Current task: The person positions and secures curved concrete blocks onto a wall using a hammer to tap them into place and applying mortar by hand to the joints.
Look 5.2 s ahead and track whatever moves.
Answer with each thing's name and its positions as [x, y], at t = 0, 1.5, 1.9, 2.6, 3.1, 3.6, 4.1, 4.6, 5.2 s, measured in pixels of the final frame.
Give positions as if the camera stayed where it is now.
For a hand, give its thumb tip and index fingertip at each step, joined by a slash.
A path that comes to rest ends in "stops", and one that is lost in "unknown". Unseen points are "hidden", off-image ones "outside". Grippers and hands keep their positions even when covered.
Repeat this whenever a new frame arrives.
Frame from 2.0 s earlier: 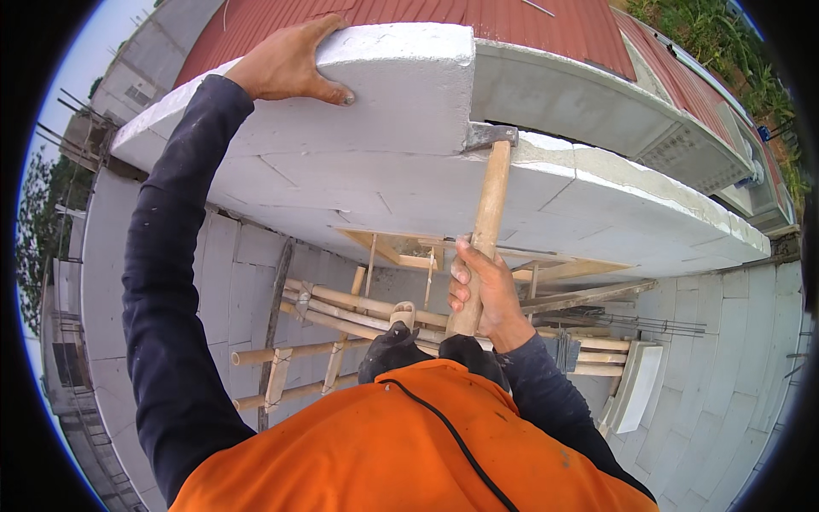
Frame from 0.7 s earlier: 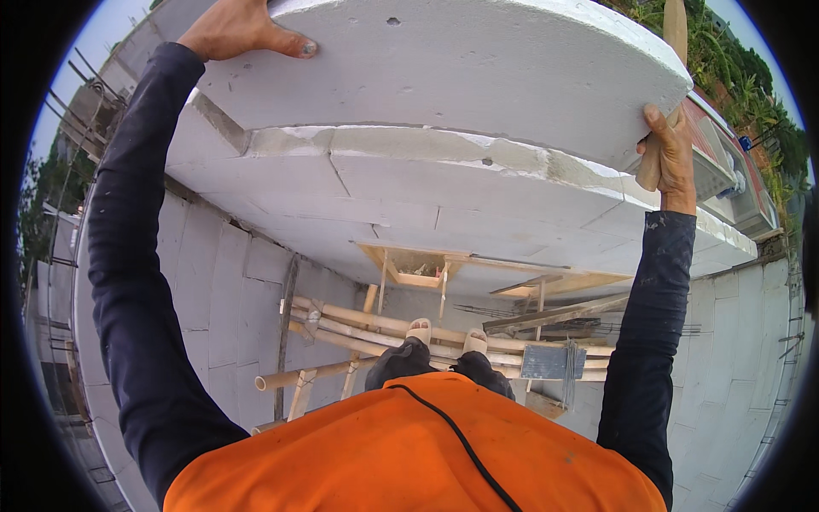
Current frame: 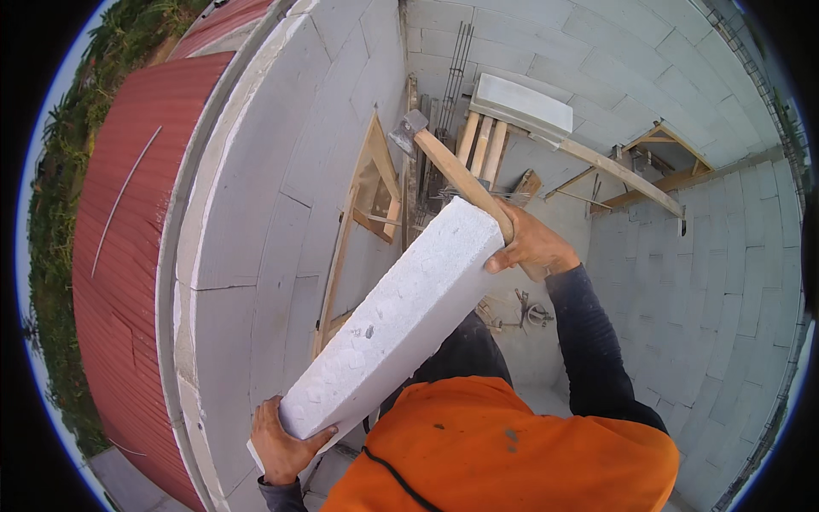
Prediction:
wooden-handled hatchet: [463, 183] [633, 124] [633, 120] [617, 126] [584, 119] [579, 121] [573, 142] [569, 152] [536, 144]
long white concrete block: [390, 320] [518, 81] [535, 69] [555, 94] [533, 98] [525, 94] [521, 103] stops
left hand: [328, 432]/[281, 402] [466, 97]/[457, 64] [497, 72]/[492, 51] [534, 90]/[529, 80] [515, 90]/[505, 83] [501, 87]/[496, 84] [480, 90]/[470, 97] [479, 105]/[470, 110] [338, 132]/[312, 124]
right hand: [487, 272]/[477, 204] [616, 135]/[620, 139] [614, 121]/[621, 128] [606, 126]/[610, 132] [575, 114]/[578, 123] [570, 116]/[574, 123] [567, 133]/[569, 145] [561, 145]/[561, 156] [538, 149]/[547, 154]

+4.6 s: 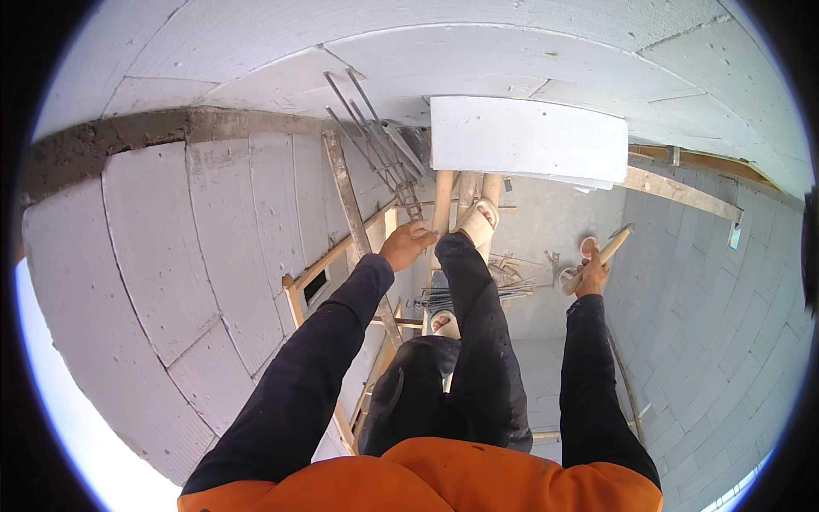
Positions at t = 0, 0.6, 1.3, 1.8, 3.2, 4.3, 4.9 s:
wooden-handled hatchet: [604, 253] [530, 338] [269, 371] [152, 486] [217, 499] outside outside
left hand: [433, 235]/[423, 221] [280, 488]/[260, 486] [236, 487]/[215, 487] [234, 485]/[215, 498] outside/[495, 508] outside outside
right hand: [594, 240]/[591, 252] [530, 350]/[545, 349] [316, 401]/[312, 380] [182, 498]/[168, 478] [231, 502]/[217, 490] outside outside

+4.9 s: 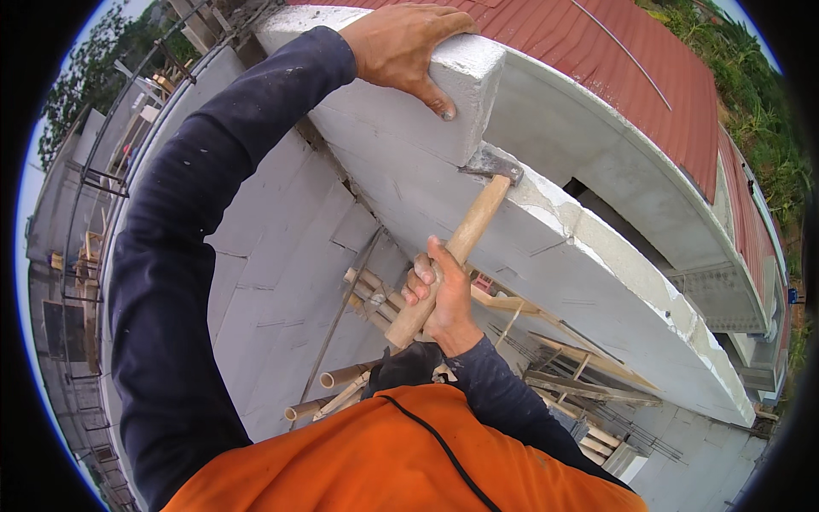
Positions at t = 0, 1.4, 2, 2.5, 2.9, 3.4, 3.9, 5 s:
wooden-handled hatchet: [461, 246] [544, 148] [678, 390] [624, 462] [562, 511] outside outside outside
shorter white concrete block: [390, 96] [427, 101] [568, 380] [589, 444] [563, 483] [486, 500] [535, 507] outside
left hand: [439, 115]/[466, 27] [341, 90]/[379, 13] [517, 399]/[547, 342] [564, 424]/[591, 399] [558, 437]/[584, 428] [568, 357]/[575, 343] [633, 413]/[635, 402] [628, 481]/[628, 489]
right hand: [438, 234]/[435, 254] [478, 163]/[515, 148] [617, 442]/[652, 399] [588, 492]/[620, 476] outside [475, 507]/outside [519, 510]/outside outside

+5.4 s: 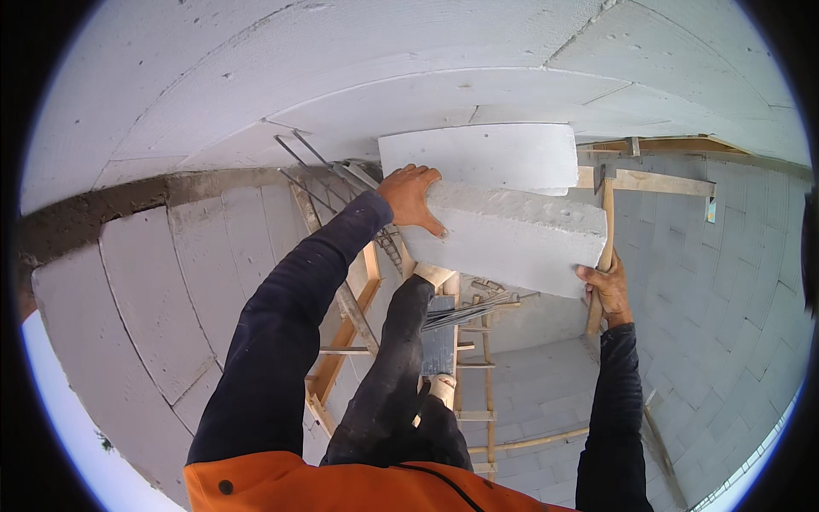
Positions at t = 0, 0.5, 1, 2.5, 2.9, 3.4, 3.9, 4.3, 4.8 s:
wooden-handled hatchet: [605, 243] [562, 175] [540, 194] [522, 358] [460, 405] [398, 481] [215, 398] [182, 339] [195, 354]
shorter white concrete block: [502, 237] [479, 171] [472, 167] [450, 178] stops
left hand: [438, 236]/[434, 180] [436, 177]/[416, 140] [434, 162]/[419, 135] [134, 425]/[110, 401] [163, 463]/[140, 432] [167, 466]/[142, 441] [174, 473]/[151, 453] [177, 480]/[155, 460] [177, 481]/[156, 461]
right hand: [575, 269]/[587, 248] [545, 178]/[552, 178] [526, 179]/[541, 188] [515, 367]/[527, 370] [460, 421]/[468, 407] [402, 495]/[419, 481] [226, 422]/[250, 403] [182, 357]/[207, 345] [202, 376]/[216, 368]

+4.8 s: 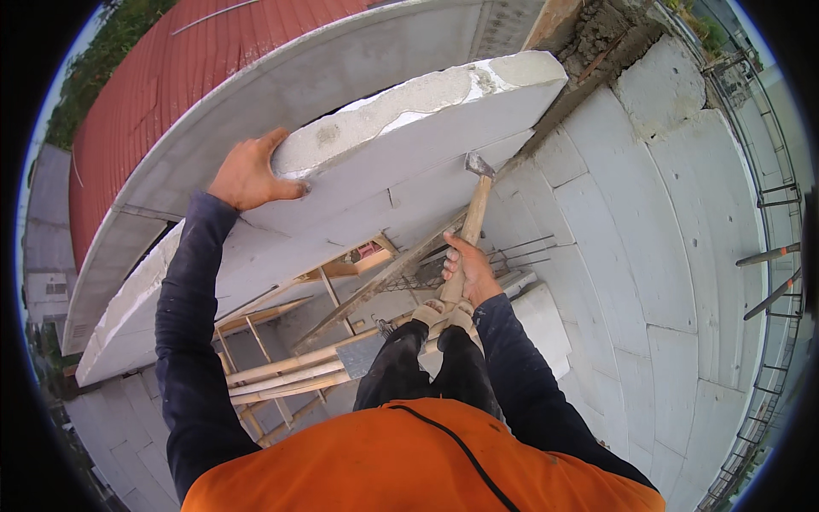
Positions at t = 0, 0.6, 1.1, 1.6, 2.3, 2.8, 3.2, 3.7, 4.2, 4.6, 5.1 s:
wooden-handled hatchet: [470, 228] [480, 223] [477, 218] [495, 215] [484, 216] [474, 217] [482, 220] [485, 211] [486, 208] [497, 206] [498, 206]
white concrete block with mortar patches: [409, 134] [409, 134] [409, 134] [409, 134] [409, 134] [407, 151] [421, 157] [412, 153] [408, 146] [413, 156] [419, 150]
left hand: [296, 189]/[285, 138] [297, 194]/[284, 145] [299, 199]/[281, 148] [306, 200]/[287, 147] [304, 200]/[284, 147] [298, 207]/[276, 154] [314, 237]/[284, 182] [292, 224]/[264, 161] [288, 229]/[259, 164] [314, 246]/[278, 188] [309, 245]/[274, 186]
right hand: [448, 232]/[450, 240] [456, 234]/[464, 240] [460, 228]/[469, 237] [475, 228]/[480, 235] [462, 225]/[470, 234] [454, 228]/[459, 236] [457, 230]/[464, 237] [464, 224]/[473, 230] [465, 221]/[474, 229] [476, 219]/[484, 222] [477, 219]/[484, 222]

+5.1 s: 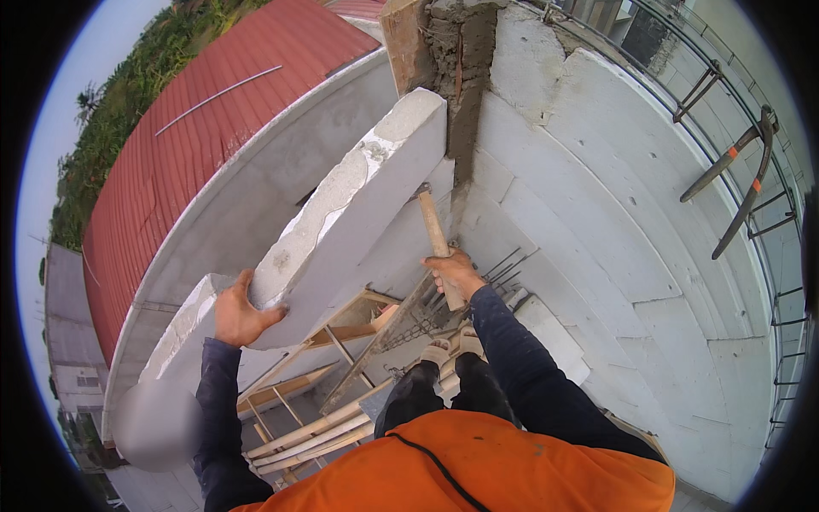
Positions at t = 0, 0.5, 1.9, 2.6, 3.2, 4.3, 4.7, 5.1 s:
wooden-handled hatchet: [438, 243] [439, 242] [454, 240] [487, 348] [475, 412] [556, 447] [600, 430] [604, 409]
white concrete block with mortar patches: [352, 218] [348, 217] [367, 223] [436, 313] [513, 348] [545, 372] [564, 364] [559, 352]
left hand: [278, 311]/[248, 272] [252, 304]/[229, 258] [292, 344]/[266, 307] [326, 406]/[306, 357] [455, 323]/[489, 303] [542, 350]/[568, 344] [537, 340]/[560, 328] [527, 327]/[548, 315]
right hand: [421, 260]/[430, 260] [431, 265]/[439, 259] [444, 255]/[450, 252] [473, 359]/[477, 356] [474, 401]/[468, 405] [563, 432]/[548, 436] [603, 415]/[590, 424] [604, 396]/[593, 406]

